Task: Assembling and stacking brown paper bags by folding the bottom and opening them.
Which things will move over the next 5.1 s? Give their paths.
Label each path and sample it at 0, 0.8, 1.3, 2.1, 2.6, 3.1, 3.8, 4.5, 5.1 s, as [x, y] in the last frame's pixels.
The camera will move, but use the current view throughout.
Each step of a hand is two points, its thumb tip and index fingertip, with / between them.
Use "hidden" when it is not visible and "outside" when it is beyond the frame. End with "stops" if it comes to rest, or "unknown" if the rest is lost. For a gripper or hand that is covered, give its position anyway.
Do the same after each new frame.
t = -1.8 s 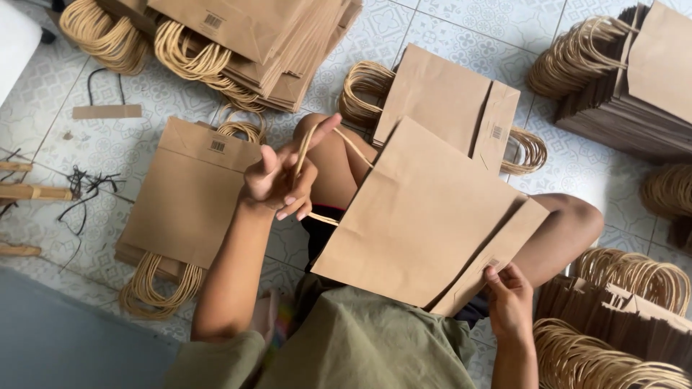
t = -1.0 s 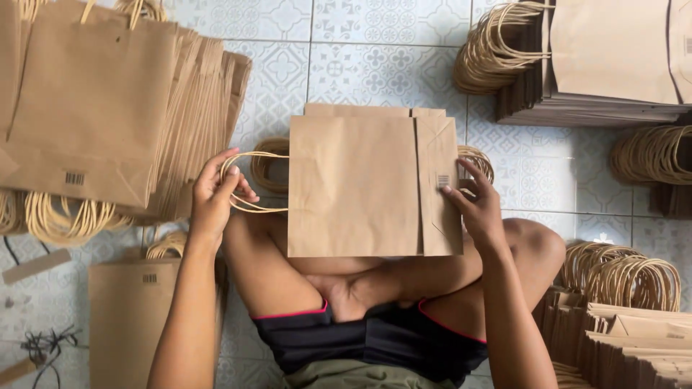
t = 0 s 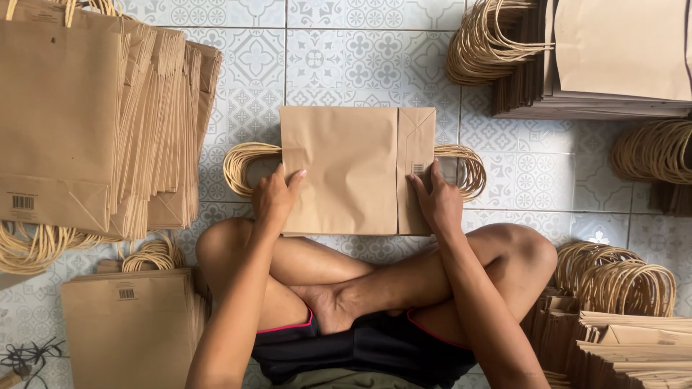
brown paper bag with handles: [357, 170] outside stops
brown paper bag with handles: [128, 340] [128, 340] [154, 358] [133, 351] [285, 325] [393, 224] [373, 254] [345, 280] [346, 284]
left hand: [303, 173]/[286, 175] outside/[92, 383] outside outside outside [304, 340]/[307, 315] [308, 370]/[304, 350] outside outside/[259, 364]
right hand: [408, 178]/[432, 162] [300, 287]/[292, 286] [151, 358]/[133, 342] [182, 388]/[174, 370] outside [374, 333]/[369, 317] [346, 359]/[343, 361] [416, 380]/[418, 363] outside/[439, 368]

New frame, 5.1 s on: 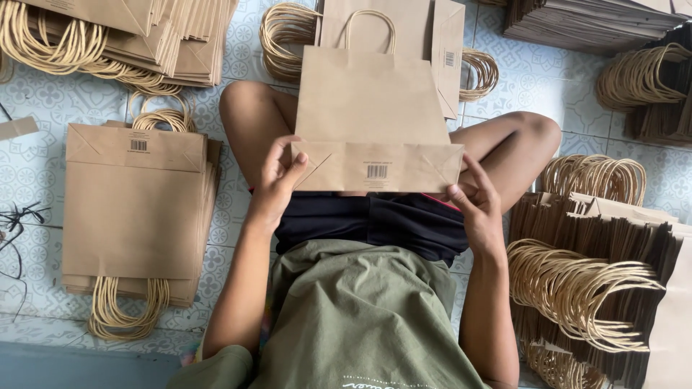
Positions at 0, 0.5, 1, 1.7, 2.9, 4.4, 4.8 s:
brown paper bag with handles: [374, 121] [373, 125] [369, 127] [359, 144] [409, 182] [429, 216] [433, 219]
left hand: [306, 155]/[303, 136] [318, 157]/[326, 166] [310, 156]/[318, 166] [289, 162]/[287, 179] [364, 174]/[367, 150] [364, 275]/[370, 289] [373, 296]/[384, 293]
right hand: [450, 187]/[465, 153] [357, 173]/[366, 150] [391, 173]/[391, 172] [473, 164]/[455, 156] [458, 203]/[470, 194] [509, 122]/[522, 103] [512, 140]/[529, 109]

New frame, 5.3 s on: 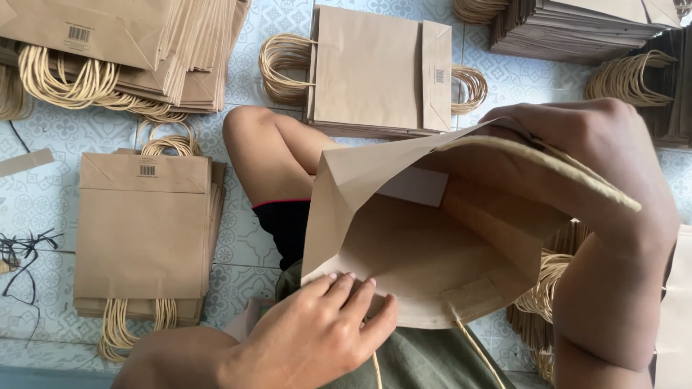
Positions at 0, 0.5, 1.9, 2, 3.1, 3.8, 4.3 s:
brown paper bag with handles: [422, 227] [404, 233] [411, 196] [402, 194] [389, 121] [387, 176] [379, 156]
left hand: [357, 310]/[382, 289] [350, 284]/[382, 269] [342, 194]/[311, 177] [342, 196]/[312, 173] [330, 216]/[330, 201] [226, 47]/[320, 52] [198, 4]/outside
right hand: [496, 156]/[486, 133] [488, 195]/[453, 129] [477, 199]/[503, 195] [456, 198]/[478, 193] [504, 257]/[468, 211] [419, 245]/[418, 226] [453, 200]/[452, 190]

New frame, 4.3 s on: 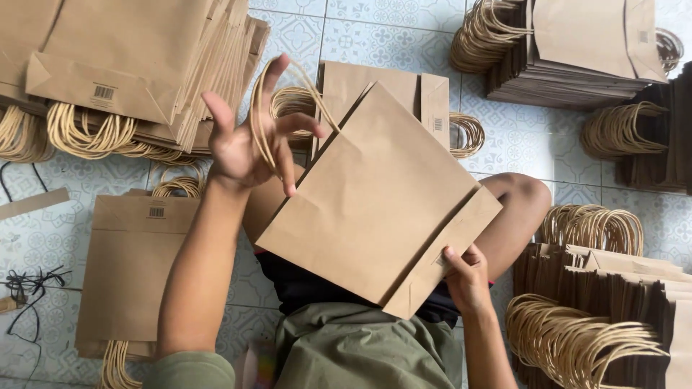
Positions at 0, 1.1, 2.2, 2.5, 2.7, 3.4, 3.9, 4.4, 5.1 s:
brown paper bag with handles: [378, 200] [383, 137] [382, 129] [397, 111] stops
brown paper bag with handles: [138, 269] [138, 269] [138, 269] [138, 269] [138, 269] [146, 285] [143, 283] [118, 248] [462, 149]
left hand: [207, 93]/[284, 59] [320, 109]/[309, 100] [328, 116]/[318, 99] [229, 180]/[232, 172] [155, 250]/[156, 243] [94, 336]/[61, 348] [65, 343]/[59, 349] outside [430, 232]/[433, 220]
right hand: [450, 250]/[448, 240] [437, 113]/[454, 108] [436, 125]/[446, 121] [393, 152]/[392, 144] [294, 187]/[289, 185] [185, 243]/[178, 218] [185, 240]/[178, 218] [233, 240]/[231, 218] [401, 294]/[401, 285]

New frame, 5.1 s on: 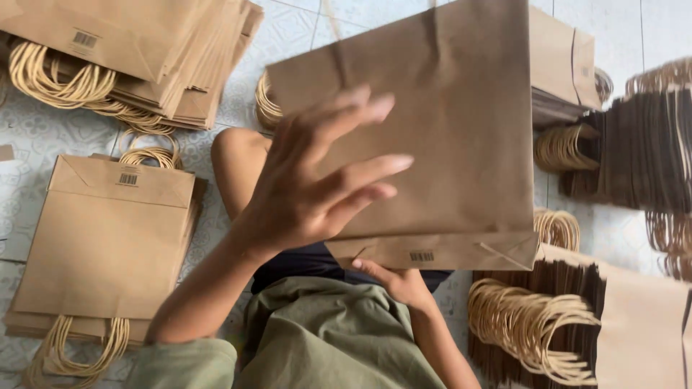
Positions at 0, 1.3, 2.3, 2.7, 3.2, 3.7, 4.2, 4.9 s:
brown paper bag with handles: [422, 140] [400, 210] [381, 196] [367, 191] [374, 194] [361, 168] [358, 173] [387, 203]
left hand: [394, 178]/[399, 158] [338, 241]/[321, 261] [303, 218]/[276, 196] [292, 196]/[296, 216] [324, 220]/[340, 227] [301, 211]/[318, 212] [296, 211]/[313, 212] [313, 259]/[322, 258]
right hand: [361, 266]/[360, 259] [386, 246]/[381, 235] [490, 240]/[479, 246] [508, 237]/[504, 227] [360, 219]/[354, 220] [441, 220]/[436, 220] [454, 233]/[457, 238] [453, 203]/[462, 181]

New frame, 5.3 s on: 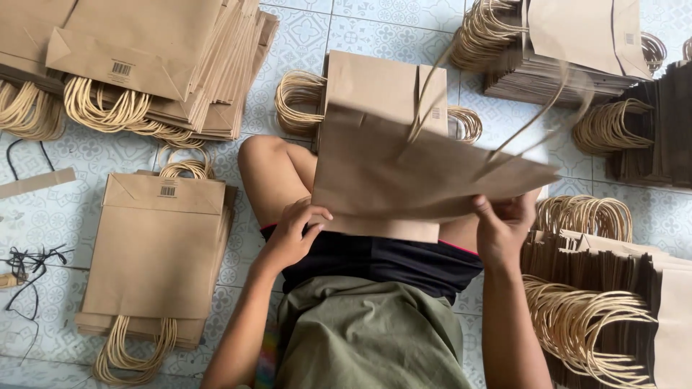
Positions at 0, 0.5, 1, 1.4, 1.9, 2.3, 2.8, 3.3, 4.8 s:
brown paper bag with handles: [411, 173] [392, 208] [382, 209] [391, 227] [404, 233] [407, 244] [402, 251] [405, 205] [373, 190]
left hand: [322, 226]/[331, 216] [353, 238]/[349, 240] [370, 228]/[344, 228] [365, 257]/[373, 248] [368, 306]/[370, 307] [365, 319]/[368, 319] [361, 312]/[374, 305] [342, 241]/[306, 197] [319, 244]/[315, 214]
right hand: [475, 195]/[505, 170] [441, 225]/[452, 215] [460, 232]/[456, 183] [402, 220]/[394, 205] [439, 151]/[435, 132] [463, 149]/[455, 153] [433, 179]/[432, 174] [533, 228]/[472, 165] [427, 259]/[444, 225]

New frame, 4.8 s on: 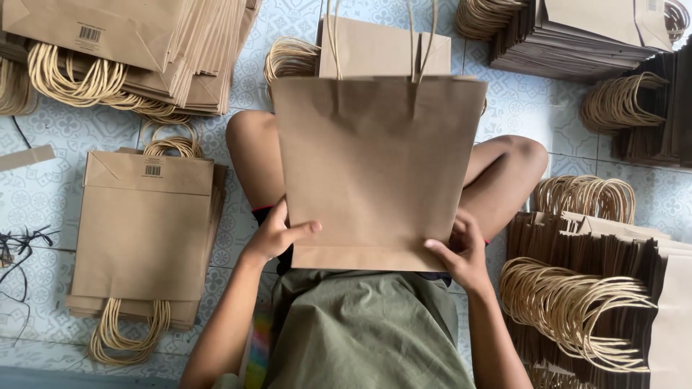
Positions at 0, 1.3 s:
brown paper bag with handles: [375, 173] [389, 172]
left hand: [318, 229]/[313, 197] [187, 129]/[254, 99]
right hand: [429, 245]/[448, 210] [475, 187]/[484, 165]

